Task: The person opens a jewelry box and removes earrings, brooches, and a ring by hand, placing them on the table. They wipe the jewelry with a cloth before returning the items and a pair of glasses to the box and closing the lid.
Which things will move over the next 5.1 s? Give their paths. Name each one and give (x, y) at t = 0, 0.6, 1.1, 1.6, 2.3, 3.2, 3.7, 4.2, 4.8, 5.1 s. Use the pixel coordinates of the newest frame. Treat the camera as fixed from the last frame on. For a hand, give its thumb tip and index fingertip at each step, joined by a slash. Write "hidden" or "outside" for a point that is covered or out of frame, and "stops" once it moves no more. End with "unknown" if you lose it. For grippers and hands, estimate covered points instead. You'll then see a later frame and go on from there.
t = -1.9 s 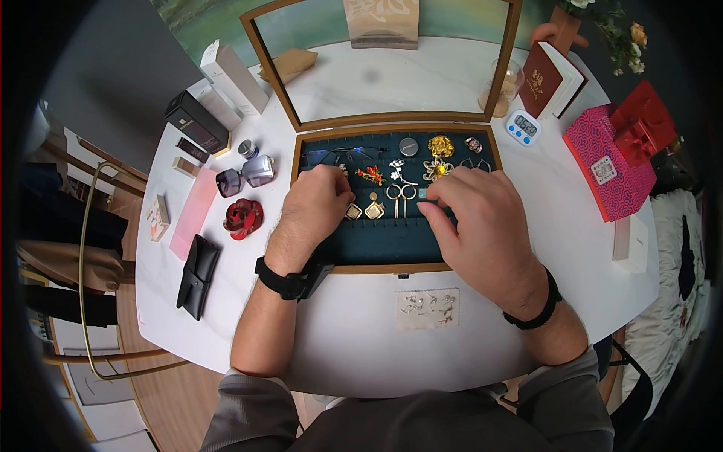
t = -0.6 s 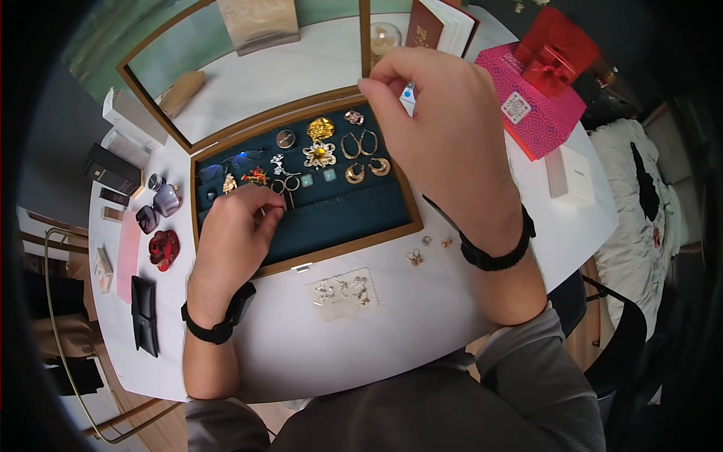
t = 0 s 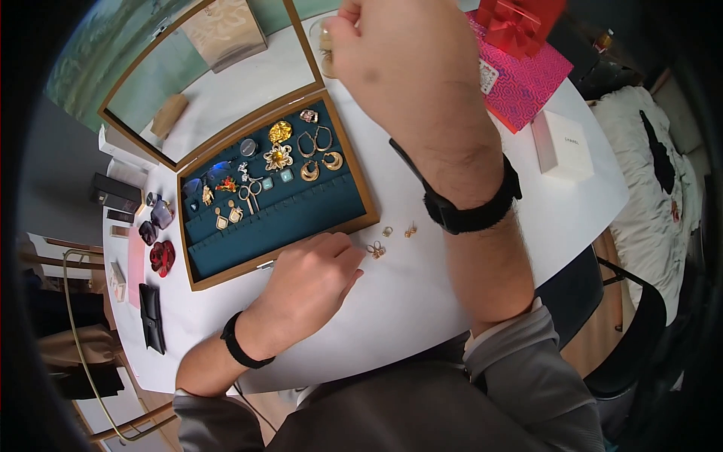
left hand: (353, 275)/(357, 260) (376, 258)/(373, 256) (373, 247)/(373, 245) (399, 249)/(400, 246) (379, 249)/(387, 237) (196, 231)/(200, 227) (199, 220)/(202, 218) (205, 214)/(207, 217) (211, 210)/(212, 213) (209, 211)/(208, 210)
right hand: (354, 25)/(364, 40) (373, 20)/(371, 27) (367, 31)/(366, 30) (363, 15)/(375, 29) (346, 20)/(363, 36) (321, 40)/(344, 46) (314, 49)/(324, 59) (319, 52)/(330, 62) (319, 56)/(325, 66) (306, 56)/(313, 67)

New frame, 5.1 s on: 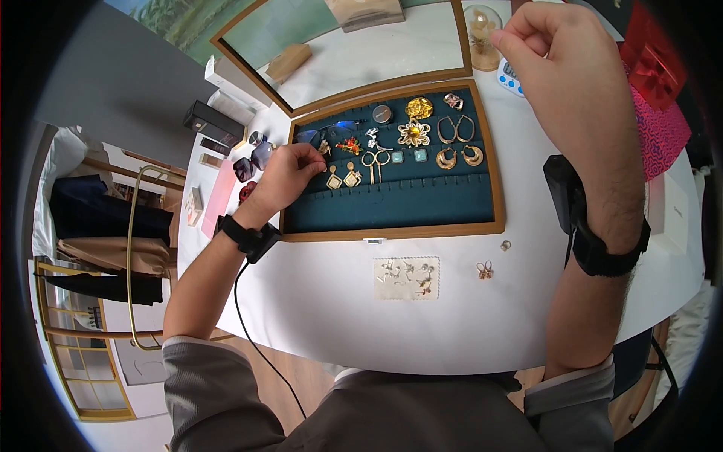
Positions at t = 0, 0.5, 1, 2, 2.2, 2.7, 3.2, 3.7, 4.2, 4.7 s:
left hand: (321, 167)/(319, 165) (320, 174)/(321, 167) (308, 173)/(307, 165) (304, 208)/(305, 196) (307, 212)/(307, 199) (308, 210)/(305, 198) (300, 200)/(311, 197) (303, 187)/(309, 180) (309, 175)/(312, 169) (308, 176)/(312, 167)
right hand: (507, 43)/(507, 57) (491, 37)/(512, 55) (489, 38)/(507, 56) (497, 43)/(509, 67) (493, 37)/(511, 55) (496, 39)/(512, 67) (490, 37)/(508, 54) (494, 42)/(507, 72) (496, 46)/(510, 75) (492, 47)/(507, 78)

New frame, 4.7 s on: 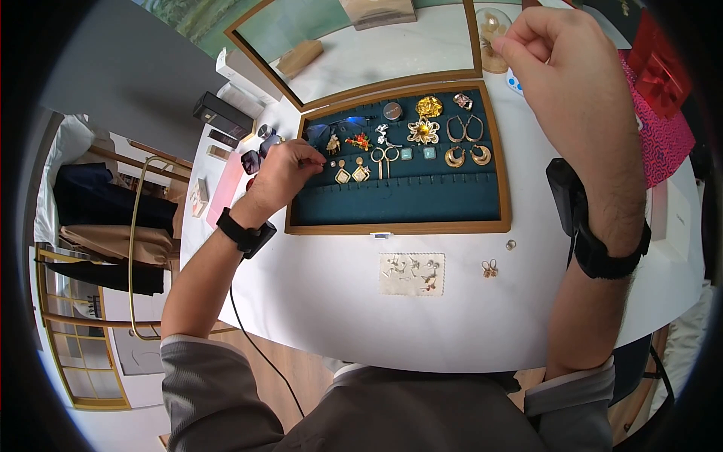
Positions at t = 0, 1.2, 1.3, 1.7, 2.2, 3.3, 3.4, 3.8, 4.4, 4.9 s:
gold hook drop earring: (486, 269) (486, 269) (486, 269) hidden hidden hidden hidden hidden hidden (250, 125)
gold hook drop earring: (494, 269) (494, 269) (494, 269) hidden hidden hidden hidden hidden hidden (249, 124)
left hand: (317, 170)/(321, 161) (326, 167)/(322, 152) (345, 168)/(343, 155) (477, 278)/(483, 267) (497, 255)/(495, 253) (479, 284)/(479, 278) (479, 287)/(478, 281) (399, 241)/(409, 231) (273, 134)/(274, 128) (243, 125)/(244, 123)
right hand: (505, 48)/(518, 78) (516, 49)/(530, 80) (524, 44)/(538, 73) (538, 51)/(546, 82) (545, 45)/(557, 75) (525, 48)/(546, 82) (519, 40)/(537, 71) (482, 52)/(502, 67) (447, 148)/(446, 138) (507, 254)/(505, 244)

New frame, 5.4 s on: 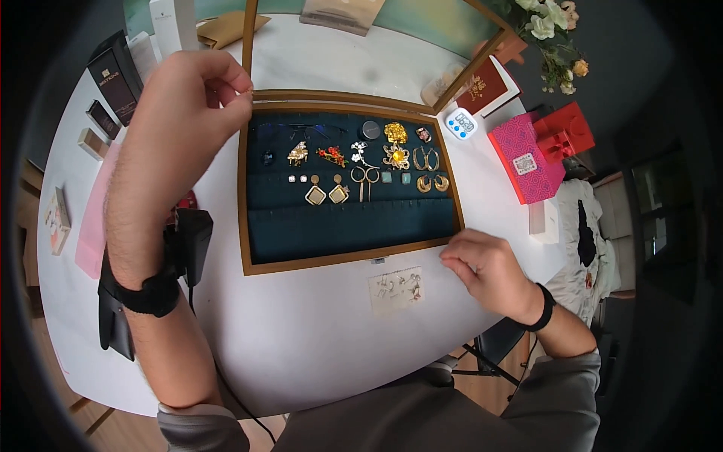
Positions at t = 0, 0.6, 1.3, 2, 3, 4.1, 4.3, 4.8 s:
gold hook drop earring: (234, 93) (243, 87) (242, 87) (248, 88) (256, 105) (272, 124) (275, 128) (277, 114)
gold hook drop earring: (235, 92) (245, 88) (245, 87) (250, 89) (255, 110) (272, 130) stops
left hand: (244, 97)/(238, 96) (228, 91)/(224, 93) (236, 97)/(233, 93) (240, 97)/(238, 91) (248, 98)/(242, 97) (264, 121)/(259, 118) (268, 122)/(260, 120) (268, 115)/(264, 118)
right hand: (448, 261)/(447, 256) (314, 180)/(309, 176) (285, 177)/(283, 175) (285, 170)/(285, 165) (284, 99)/(279, 94) (282, 126)/(285, 121) (282, 126)/(281, 121) (285, 117)/(277, 109)

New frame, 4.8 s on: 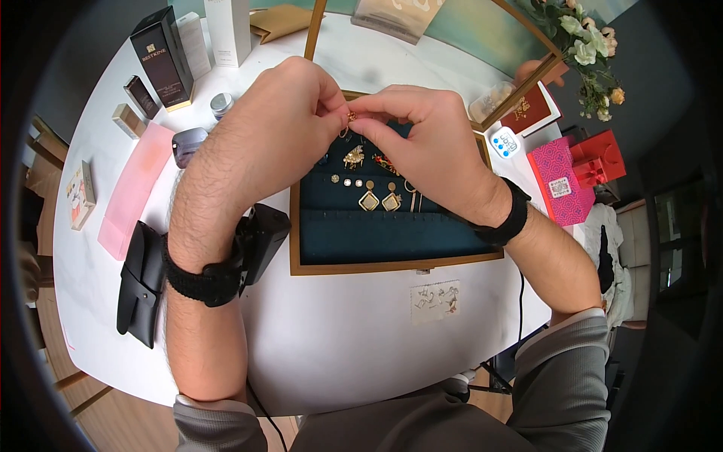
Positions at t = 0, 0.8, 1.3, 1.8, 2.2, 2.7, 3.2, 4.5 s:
gold hook drop earring: (351, 116) (327, 167) (323, 172) (327, 167) (323, 170) (322, 169) hidden (318, 162)
left hand: (338, 116)/(331, 118) (306, 103)/(296, 104) (307, 100)/(297, 100) (308, 101)/(300, 99) stops
right hand: (359, 120)/(351, 111) (335, 169)/(337, 163) (333, 171)/(333, 167) (334, 166)/(336, 167) (334, 171)/(334, 166) (330, 169)/(334, 170) (331, 167)/(334, 169) (325, 162)/(321, 159)

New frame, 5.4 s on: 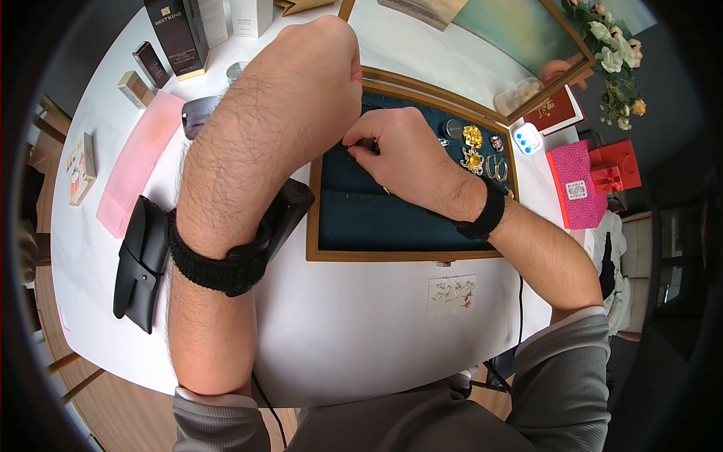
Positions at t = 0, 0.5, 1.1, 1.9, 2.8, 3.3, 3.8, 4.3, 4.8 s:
gold hook drop earring: hidden hidden hidden hidden (390, 117) (388, 130) (387, 141) (386, 150) (358, 155)
left hand: (346, 77)/(338, 74) (347, 81)/(340, 80) (344, 77)/(336, 74) (346, 79)/(337, 75) (378, 100)/(381, 97) (463, 159)/(463, 152) (490, 189)/(488, 183) (383, 149)/(379, 146) (329, 152)/(331, 144)
right hand: (355, 147)/(349, 144) (353, 154)/(350, 154) (357, 164)/(351, 158) (355, 164)/(356, 158) (410, 138)/(416, 114) (482, 170)/(492, 177) (509, 203)/(517, 207) (548, 184)/(552, 195) (545, 181)/(549, 184)

